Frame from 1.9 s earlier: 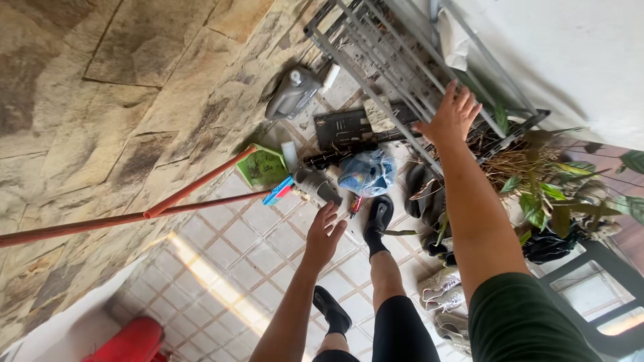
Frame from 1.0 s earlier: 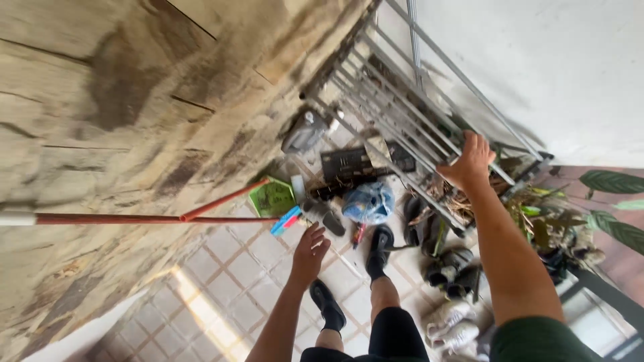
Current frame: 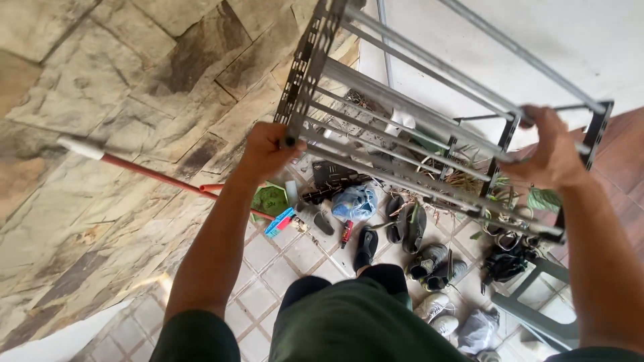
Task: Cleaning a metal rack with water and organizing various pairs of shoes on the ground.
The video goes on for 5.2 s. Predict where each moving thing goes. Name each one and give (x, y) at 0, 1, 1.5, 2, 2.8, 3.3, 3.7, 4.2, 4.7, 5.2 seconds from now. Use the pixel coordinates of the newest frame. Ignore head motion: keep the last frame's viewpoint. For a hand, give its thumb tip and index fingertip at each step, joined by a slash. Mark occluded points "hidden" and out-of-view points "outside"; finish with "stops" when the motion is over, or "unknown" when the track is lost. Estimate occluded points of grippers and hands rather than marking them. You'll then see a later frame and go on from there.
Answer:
grey metal shoe rack: (433, 116) (282, 237) (347, 316) (406, 342) (391, 272) (371, 320) (375, 352) (391, 358) (353, 310) (312, 306)
left hand: (310, 147)/(303, 145) (75, 333)/(97, 340) outside outside outside outside outside outside outside outside
right hand: (503, 163)/(523, 111) (273, 251)/(273, 239) (234, 300)/(252, 288) (304, 269)/(309, 280) (263, 284)/(271, 281) (303, 318)/(303, 314) (266, 328)/(256, 335) (271, 331)/(238, 322) (289, 326)/(294, 318) outside/(317, 361)

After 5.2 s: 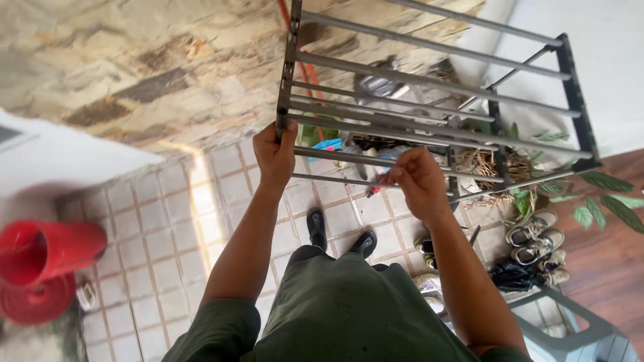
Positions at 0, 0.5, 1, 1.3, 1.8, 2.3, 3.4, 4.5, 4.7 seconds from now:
grey metal shoe rack: (428, 106) (272, 176) (156, 307) outside outside outside (7, 344) (78, 325) (82, 324)
left hand: (291, 122)/(287, 145) (208, 239)/(212, 248) outside outside outside outside (7, 337)/(10, 336) (40, 326)/(54, 319) (42, 325)/(55, 317)
right hand: (397, 168)/(399, 166) (285, 144)/(283, 143) (141, 309)/(140, 301) outside/(132, 357) outside (23, 304)/(25, 303) (9, 290)/(17, 286) (50, 258)/(63, 256) (57, 249)/(56, 251)

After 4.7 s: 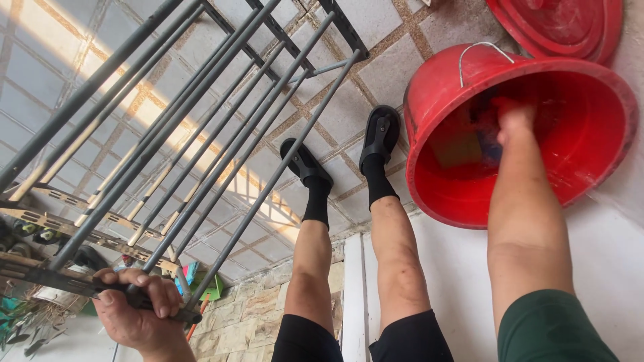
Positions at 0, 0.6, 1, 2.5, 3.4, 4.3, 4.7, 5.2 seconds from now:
grey metal shoe rack: (181, 141) (175, 140) (165, 139) (157, 157) outside outside outside outside
green plastic water dipper: (457, 146) (438, 173) (431, 149) (481, 149) outside outside outside outside
left hand: (103, 300)/(120, 286) (103, 294)/(120, 281) (108, 288)/(120, 274) (112, 265)/(124, 254) outside outside outside unknown
right hand: (504, 93)/(516, 79) (439, 155)/(449, 149) (439, 135)/(435, 127) (465, 194)/(458, 197) outside outside outside outside

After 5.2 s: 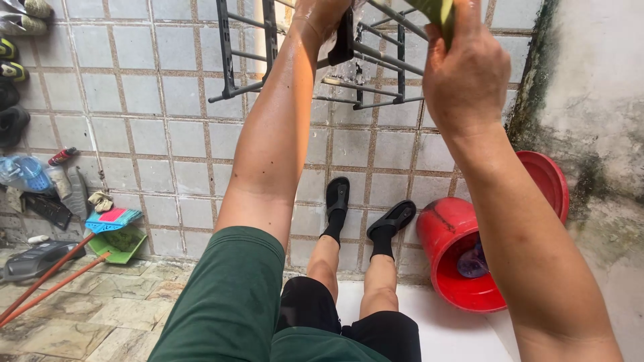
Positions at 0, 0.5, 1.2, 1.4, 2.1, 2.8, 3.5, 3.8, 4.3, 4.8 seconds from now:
grey metal shoe rack: (334, 49) (338, 45) (318, 86) (320, 86) (318, 67) (289, 67) (284, 74) (289, 74) (304, 65) (280, 111)
green plastic water dipper: (433, 10) (548, 194) (469, 246) (463, 243) (468, 169) (462, 89) (358, 79) (460, 94) (473, 272) (475, 281)
right hand: (435, 32)/(450, 7) (511, 223)/(509, 228) (441, 258)/(456, 260) (450, 255)/(449, 258) (449, 200)/(448, 206) (446, 123)/(455, 121) (360, 137)/(368, 117) (425, 148)/(434, 142) (469, 285)/(469, 286) (476, 234)/(472, 234)

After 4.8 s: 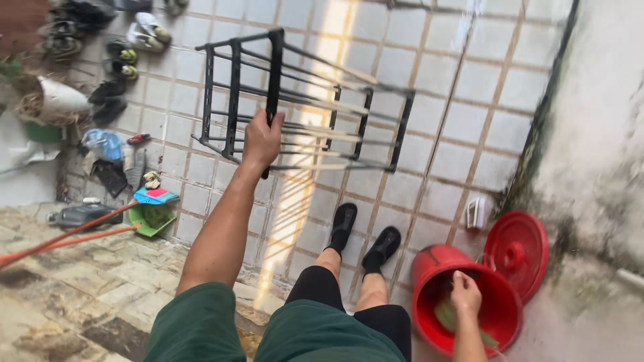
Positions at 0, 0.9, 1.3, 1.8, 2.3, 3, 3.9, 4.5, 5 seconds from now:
grey metal shoe rack: (307, 111) (148, 102) outside outside outside outside outside outside outside
left hand: (282, 113)/(277, 121) (32, 185)/(60, 191) (12, 73)/(42, 86) outside outside outside outside outside outside
right hand: (459, 270)/(457, 272) (297, 58)/(303, 69) outside outside outside outside outside outside outside

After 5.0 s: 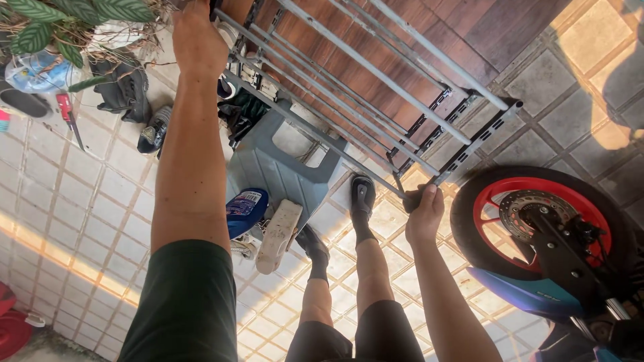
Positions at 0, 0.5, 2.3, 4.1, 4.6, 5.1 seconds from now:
grey metal shoe rack: (362, 85) (363, 89) (421, 98) outside outside outside
left hand: (211, 29)/outside (221, 35)/(195, 5) unknown
right hand: (433, 187)/(420, 188) (432, 180)/(417, 180) (493, 123)/(480, 130) outside outside outside

